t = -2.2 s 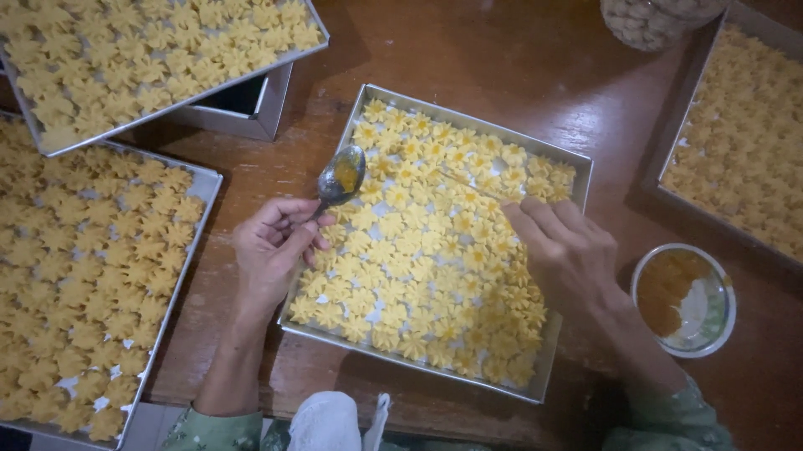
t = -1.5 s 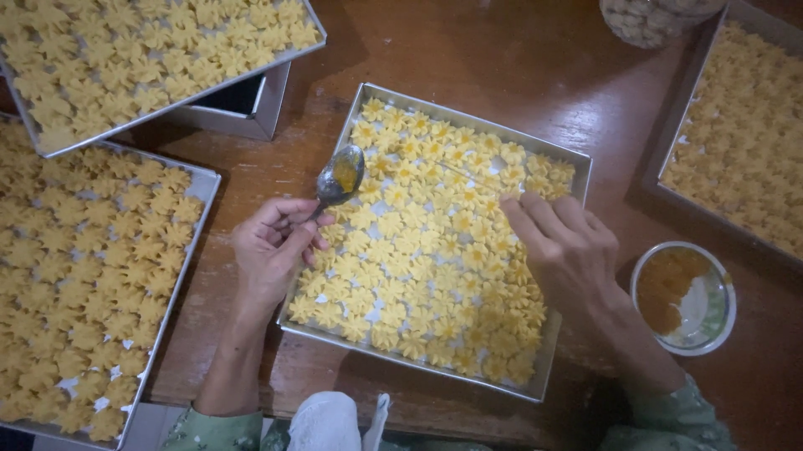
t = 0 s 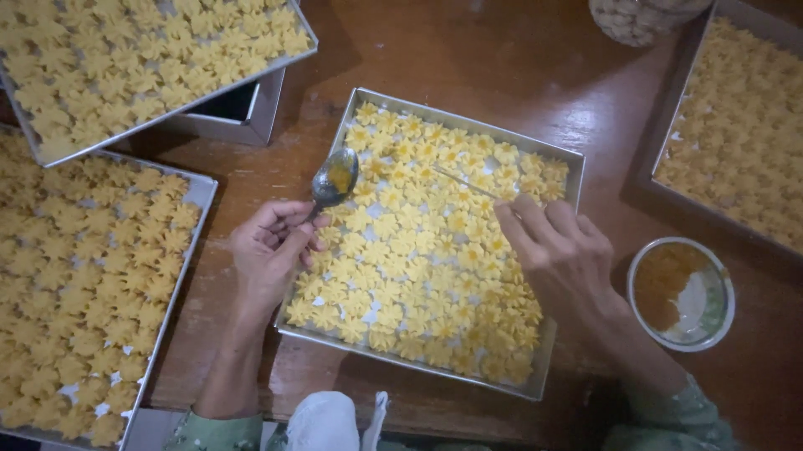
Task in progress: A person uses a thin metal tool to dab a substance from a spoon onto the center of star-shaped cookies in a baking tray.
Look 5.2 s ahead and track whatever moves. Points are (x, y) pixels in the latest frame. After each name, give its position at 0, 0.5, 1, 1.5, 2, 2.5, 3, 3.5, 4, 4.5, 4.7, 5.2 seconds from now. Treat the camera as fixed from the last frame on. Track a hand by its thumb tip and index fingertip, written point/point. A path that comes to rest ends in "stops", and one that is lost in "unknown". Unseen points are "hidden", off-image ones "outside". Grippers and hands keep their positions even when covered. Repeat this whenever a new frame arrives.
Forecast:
metal spoon: (329, 189) (330, 189) (331, 188) (338, 194) (340, 195) (342, 198) (340, 196) stops
thin metal knife: (482, 190) (472, 195) (442, 201) (432, 207) (433, 198) (434, 194) (461, 193) (475, 211) (469, 215) (471, 217) (471, 219) (473, 212)
left hand: (309, 227)/(309, 207) (312, 224)/(310, 203) (312, 226)/(314, 204) (319, 231)/(322, 208) (317, 232)/(322, 209) (320, 234)/(325, 211) (318, 231)/(318, 209) stops
right hand: (521, 214)/(509, 211) (525, 220)/(499, 211) (503, 229)/(477, 218) (488, 230)/(464, 220) (495, 231)/(467, 212) (497, 233)/(465, 210) (520, 224)/(489, 208) (522, 233)/(507, 222) (516, 241)/(497, 223) stops

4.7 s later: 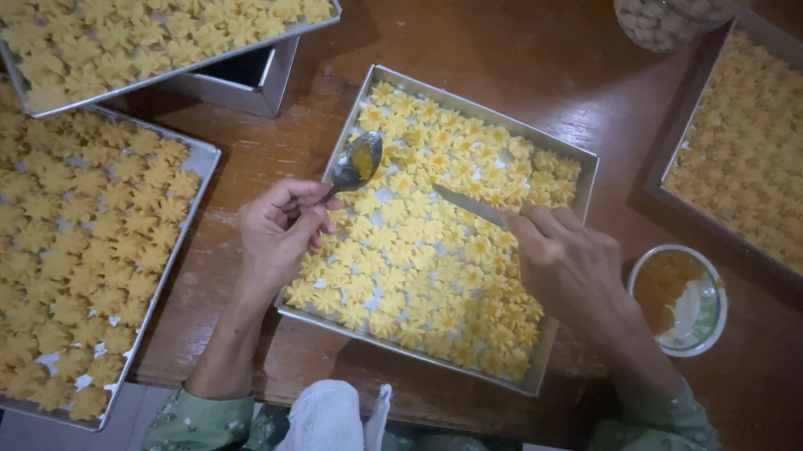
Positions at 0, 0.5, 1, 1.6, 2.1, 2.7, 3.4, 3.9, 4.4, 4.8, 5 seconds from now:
thin metal knife: (483, 210) (485, 204) (476, 197) (473, 194) (459, 193) (450, 195) (451, 191) (457, 179) (486, 181) (482, 208) (475, 215)
right hand: (531, 238)/(508, 219) (528, 236)/(505, 214) (525, 233)/(499, 213) (526, 229)/(500, 210) (521, 223)/(495, 216) (526, 214)/(481, 208) (525, 213)/(480, 205) (517, 222)/(488, 203) (541, 216)/(517, 211) (531, 238)/(514, 221) (524, 234)/(506, 225)

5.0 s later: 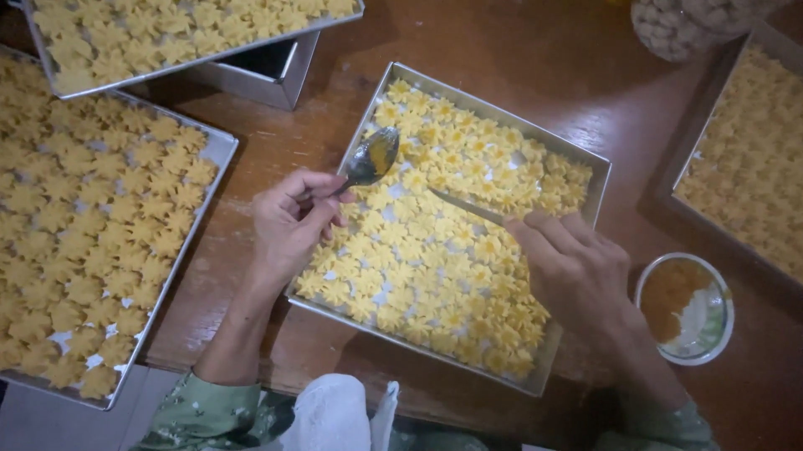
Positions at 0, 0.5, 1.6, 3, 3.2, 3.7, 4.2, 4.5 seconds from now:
thin metal knife: (487, 214) (473, 205) (479, 207) (465, 198) (463, 200) (464, 197) (468, 192) (470, 191)
left hand: (334, 200)/(340, 177) (334, 201)/(340, 177) (331, 200)/(339, 179) (336, 197)/(344, 178) (339, 200)/(345, 179) (337, 196)/(350, 189) stops
right hand: (535, 235)/(517, 226) (520, 227)/(497, 216) (528, 226)/(505, 218) (527, 230)/(501, 221) (521, 233)/(497, 220) (533, 222)/(495, 211) (533, 221)/(496, 209) (526, 229)/(498, 211)

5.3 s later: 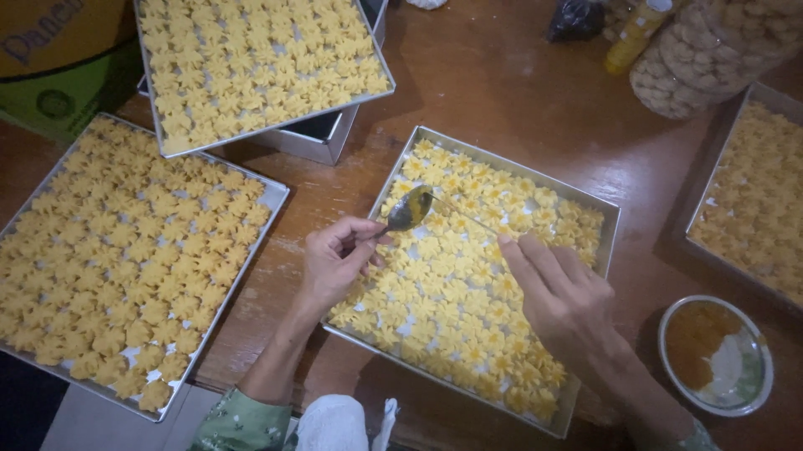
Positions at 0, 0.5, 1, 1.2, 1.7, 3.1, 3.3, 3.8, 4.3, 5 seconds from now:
thin metal knife: (483, 224) (487, 223) (488, 223) (484, 228) (489, 221) (547, 265) (549, 257) (547, 261) (530, 262) (526, 264)
right hand: (533, 268)/(506, 244) (539, 264)/(513, 240) (538, 262)/(511, 238) (535, 262)/(509, 243) (539, 263)/(513, 238) (579, 284)/(573, 281) (582, 283)/(578, 274) (577, 287)/(569, 276) (551, 281)/(547, 271) (553, 284)/(548, 282)

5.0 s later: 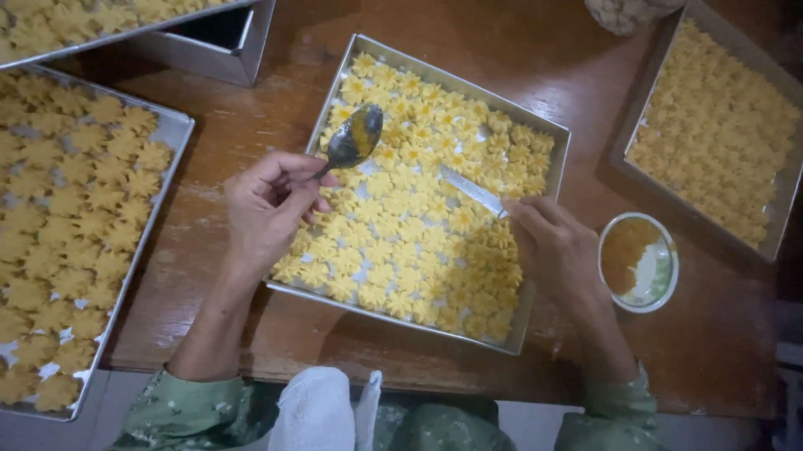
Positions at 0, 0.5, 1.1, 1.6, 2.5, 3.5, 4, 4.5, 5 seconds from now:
thin metal knife: (484, 198) (487, 193) (485, 193) (487, 196) (455, 171) (450, 166) (448, 164) (449, 167) (456, 165)
right hand: (512, 217)/(507, 215) (514, 216)/(508, 208) (511, 213)/(505, 204) (511, 215)/(507, 208) (500, 195)/(488, 189) (508, 199)/(480, 183) (508, 199)/(477, 187) (506, 204)/(479, 184) (508, 199)/(484, 182)

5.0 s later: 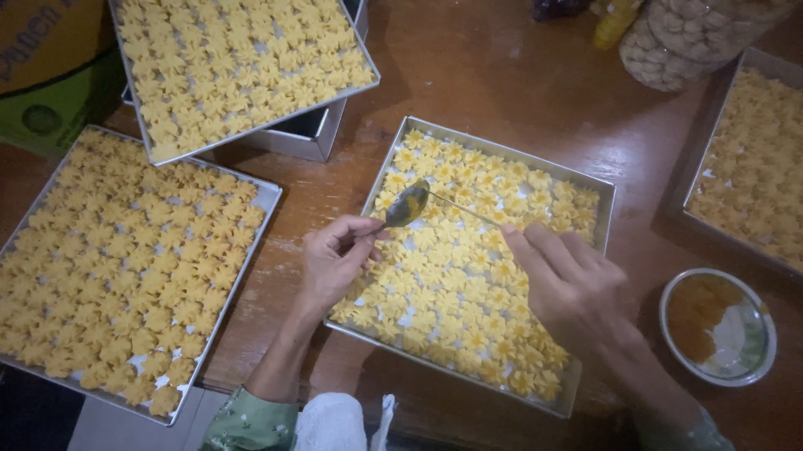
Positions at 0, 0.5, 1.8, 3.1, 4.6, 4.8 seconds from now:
thin metal knife: (484, 219) (488, 220) (483, 220) (482, 243) (464, 255) (466, 252)
right hand: (536, 249)/(510, 234) (547, 255)/(516, 236) (542, 255)/(510, 234) (542, 267)/(515, 257) (507, 272)/(487, 267) (506, 271)/(490, 265)

